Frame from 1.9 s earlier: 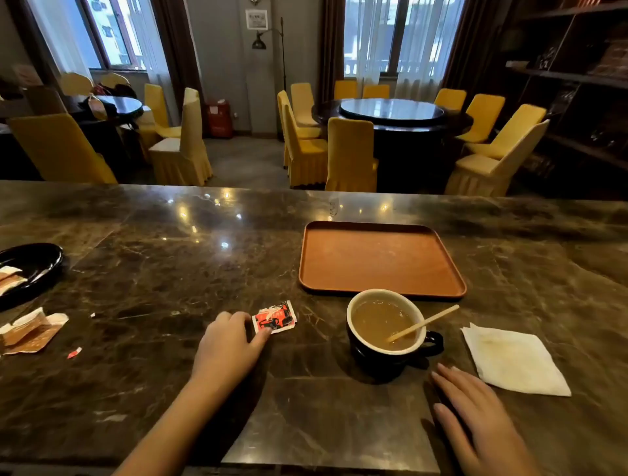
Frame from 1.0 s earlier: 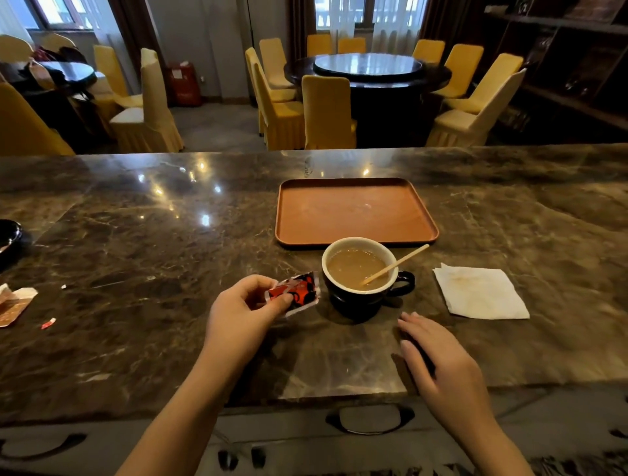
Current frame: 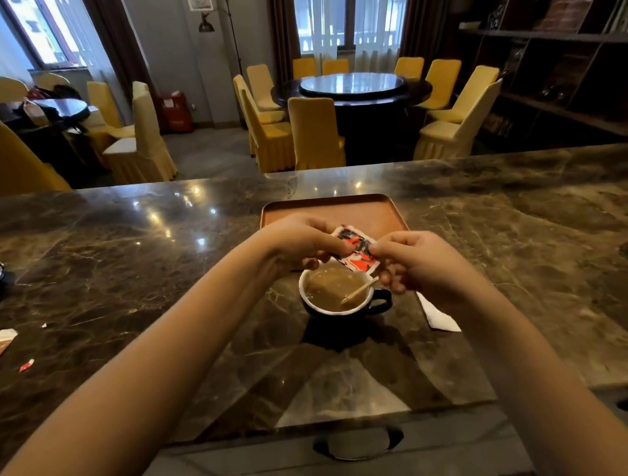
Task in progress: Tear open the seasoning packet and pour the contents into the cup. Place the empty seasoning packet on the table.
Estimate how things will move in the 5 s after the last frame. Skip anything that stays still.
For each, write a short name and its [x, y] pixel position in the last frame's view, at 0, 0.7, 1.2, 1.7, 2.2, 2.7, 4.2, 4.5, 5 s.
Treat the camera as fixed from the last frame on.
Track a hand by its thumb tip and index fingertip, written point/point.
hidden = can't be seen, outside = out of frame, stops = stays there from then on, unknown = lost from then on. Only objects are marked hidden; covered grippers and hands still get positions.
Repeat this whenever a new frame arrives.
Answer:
red seasoning packet: [355, 249] [334, 252] [327, 254] [326, 254] [326, 252] [326, 252] [386, 228] [460, 273] [430, 314]
left hand: [349, 256]/[348, 249] [337, 263]/[334, 259] [332, 261]/[329, 249] [332, 261]/[329, 250] [331, 261]/[327, 249] [332, 260]/[327, 249] [349, 224]/[354, 217] [267, 248]/[269, 244] [288, 296]/[272, 270]
right hand: [368, 249]/[366, 260] [344, 254]/[343, 256] [338, 256]/[337, 257] [338, 253]/[337, 253] [338, 253]/[335, 253] [337, 254]/[336, 254] [406, 217]/[398, 216] [476, 267]/[474, 266] [442, 304]/[437, 305]

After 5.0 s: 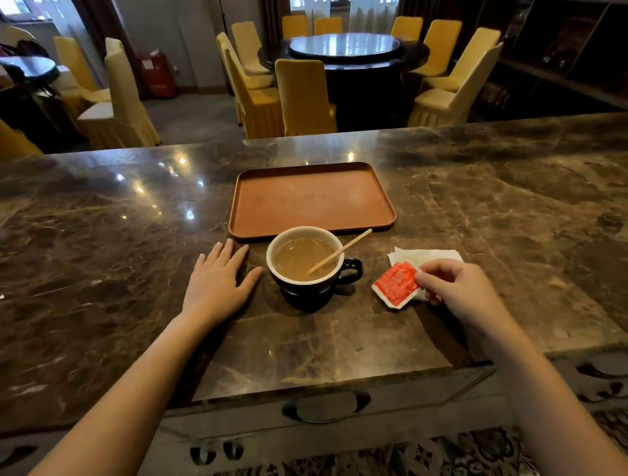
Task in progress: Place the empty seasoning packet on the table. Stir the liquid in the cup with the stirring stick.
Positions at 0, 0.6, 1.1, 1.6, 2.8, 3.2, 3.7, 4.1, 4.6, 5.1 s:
red seasoning packet: [398, 284] [372, 312] stops
wooden stirring stick: [339, 251] [339, 251] [326, 252] [314, 254] [317, 246] [335, 252] [303, 251] [335, 252] [340, 222] [358, 225]
right hand: [413, 273]/[408, 275] [380, 282]/[383, 265] [343, 223]/[329, 237] [328, 239]/[315, 246] [324, 228]/[317, 234] [338, 215]/[332, 234] [311, 239]/[305, 242] [339, 223]/[335, 239] [360, 193]/[351, 201] [394, 198]/[377, 207]

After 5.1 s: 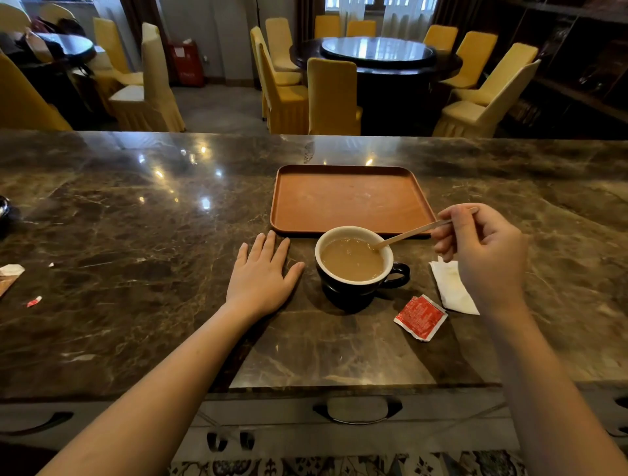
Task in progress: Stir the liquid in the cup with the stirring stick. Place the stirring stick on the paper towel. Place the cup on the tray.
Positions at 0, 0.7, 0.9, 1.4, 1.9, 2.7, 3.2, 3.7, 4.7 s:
wooden stirring stick: [416, 231] [440, 229] [421, 231] [495, 246] [532, 305] [497, 310] [492, 294] [492, 294] hidden
black cup with white interior: [353, 266] [353, 266] [353, 266] [353, 266] [353, 266] [353, 266] [353, 266] [352, 265] [349, 218]
right hand: [459, 206]/[438, 215] [491, 201]/[466, 212] [463, 204]/[440, 214] [562, 235]/[531, 236] [559, 315]/[551, 304] [519, 346]/[510, 337] [404, 267]/[396, 257] [391, 261]/[385, 274] [390, 218]/[390, 234]

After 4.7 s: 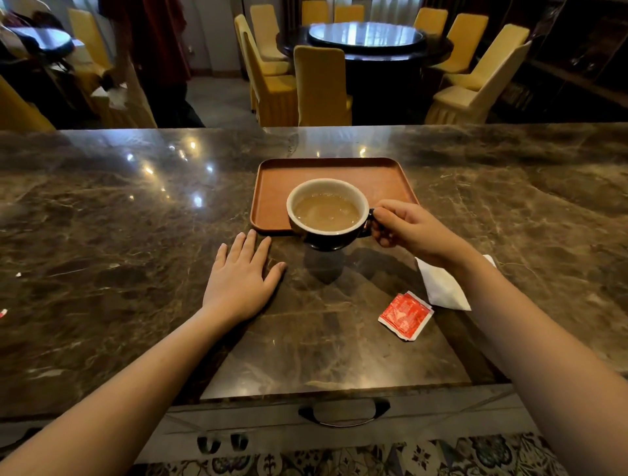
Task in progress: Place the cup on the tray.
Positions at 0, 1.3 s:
black cup with white interior: [328, 215] [334, 180]
right hand: [371, 212]/[372, 230] [367, 175]/[360, 186]

